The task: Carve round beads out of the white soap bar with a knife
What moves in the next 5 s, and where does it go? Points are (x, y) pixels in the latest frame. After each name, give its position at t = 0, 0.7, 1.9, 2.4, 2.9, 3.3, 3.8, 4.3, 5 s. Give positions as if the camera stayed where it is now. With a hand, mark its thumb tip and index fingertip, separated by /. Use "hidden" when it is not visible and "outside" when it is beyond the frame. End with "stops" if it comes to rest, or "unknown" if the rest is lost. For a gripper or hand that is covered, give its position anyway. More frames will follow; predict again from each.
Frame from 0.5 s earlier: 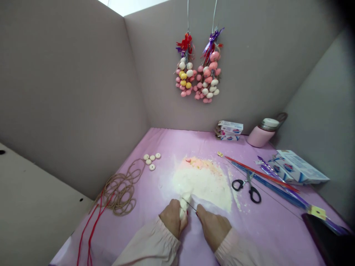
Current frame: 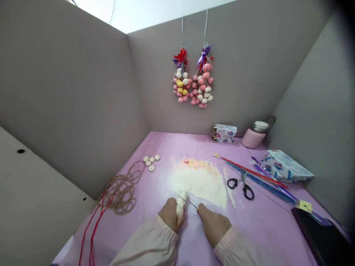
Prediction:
white soap bar: (181, 203) (183, 203) (178, 201) (176, 198) (176, 198) (178, 202) (183, 201) (178, 201) (176, 198)
small carving knife: (195, 207) (190, 206) (187, 203) (186, 201) (189, 208) (190, 206) (188, 202) stops
left hand: (181, 207)/(177, 207) (182, 208)/(179, 209) (178, 205)/(175, 205) (177, 200)/(173, 204) (175, 200)/(172, 203) (179, 205)/(175, 206) (182, 206)/(179, 207) (180, 204)/(176, 205) (176, 201)/(173, 204)
right hand: (202, 212)/(200, 214) (196, 210)/(195, 213) (193, 207)/(193, 209) (192, 206)/(191, 209) (198, 212)/(195, 214) (196, 211)/(196, 213) (195, 207)/(191, 207) (193, 208)/(193, 211) (192, 207)/(192, 210)

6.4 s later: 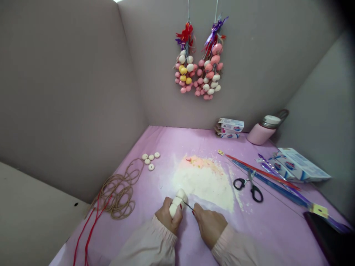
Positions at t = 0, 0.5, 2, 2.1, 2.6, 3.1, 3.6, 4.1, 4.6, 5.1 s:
white soap bar: (177, 202) (177, 202) (178, 203) (178, 203) (178, 202) (178, 202) (183, 208) (180, 204) (180, 206) (180, 207)
left hand: (179, 205)/(175, 208) (178, 204)/(174, 207) (180, 207)/(175, 207) (180, 207)/(176, 208) (179, 205)/(175, 207) (178, 205)/(175, 207) (186, 212)/(180, 211) (182, 208)/(177, 208) stops
right hand: (196, 212)/(196, 215) (201, 215)/(201, 218) (199, 210)/(200, 213) (197, 210)/(198, 212) (195, 211)/(196, 213) (202, 216)/(200, 217) (199, 213)/(199, 216) (196, 211)/(196, 213) (195, 213)/(196, 215) (198, 218)/(198, 220)

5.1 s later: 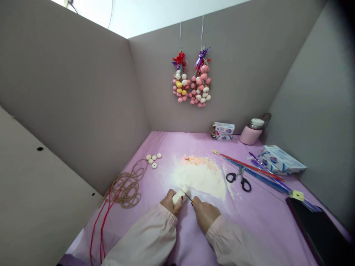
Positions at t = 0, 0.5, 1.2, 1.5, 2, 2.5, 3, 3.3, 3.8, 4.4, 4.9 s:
small carving knife: (190, 199) (194, 201) (193, 203) (194, 201) (191, 198) (190, 199) (191, 201) (191, 202) (193, 201) (195, 204) (192, 200)
right hand: (195, 204)/(195, 208) (198, 205)/(199, 209) (200, 206)/(199, 209) (198, 205)/(199, 208) (194, 201)/(195, 205) (193, 202)/(194, 205) (194, 204)/(195, 208) (194, 206)/(195, 210) (196, 204)/(198, 209) (202, 209)/(200, 211) (195, 203)/(197, 207)

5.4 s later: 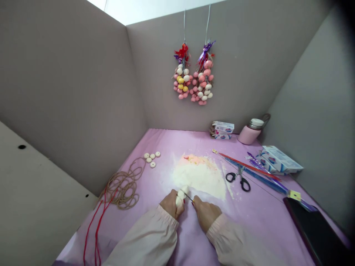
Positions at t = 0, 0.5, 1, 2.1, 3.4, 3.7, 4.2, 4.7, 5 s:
white soap bar: (181, 197) (179, 194) (179, 194) (176, 192) (176, 192) (168, 188) (168, 185) (173, 185) (191, 191)
small carving knife: (191, 199) (196, 203) (189, 198) (188, 197) (187, 200) (196, 192) (198, 189) (195, 193) (197, 200)
left hand: (181, 201)/(179, 198) (179, 198)/(176, 197) (179, 198)/(176, 197) (176, 192)/(173, 196) (176, 192)/(173, 196) (170, 190)/(167, 189) (170, 190)/(168, 184) (168, 180)/(169, 185) (184, 187)/(185, 188)
right hand: (193, 202)/(194, 205) (201, 207)/(200, 210) (195, 203)/(195, 205) (193, 201)/(192, 203) (195, 204)/(192, 204) (199, 197)/(199, 200) (200, 193)/(200, 195) (199, 196)/(198, 196) (199, 199)/(196, 198)

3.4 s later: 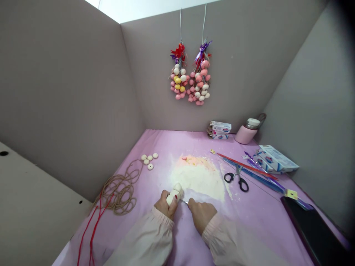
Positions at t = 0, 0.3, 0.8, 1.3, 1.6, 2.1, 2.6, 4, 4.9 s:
white soap bar: (175, 195) (167, 191) (167, 188) (172, 189) (190, 194) (178, 182) (174, 183) (169, 179) (167, 190)
small carving knife: (186, 202) (195, 195) (197, 191) (194, 195) (196, 203) (195, 197) (193, 198) (199, 190) (177, 198)
left hand: (175, 196)/(172, 199) (168, 193)/(165, 192) (169, 193)/(166, 187) (166, 183)/(167, 188) (183, 191)/(183, 191) (173, 181)/(173, 180) (167, 183)/(169, 181) (170, 183)/(168, 179) (164, 196)/(165, 189)
right hand: (194, 206)/(191, 207) (198, 199)/(198, 202) (199, 196)/(199, 197) (198, 199)/(197, 199) (198, 202)/(196, 200) (200, 202)/(198, 201) (198, 203)/(196, 203) (202, 195)/(201, 196) (180, 202)/(179, 205)

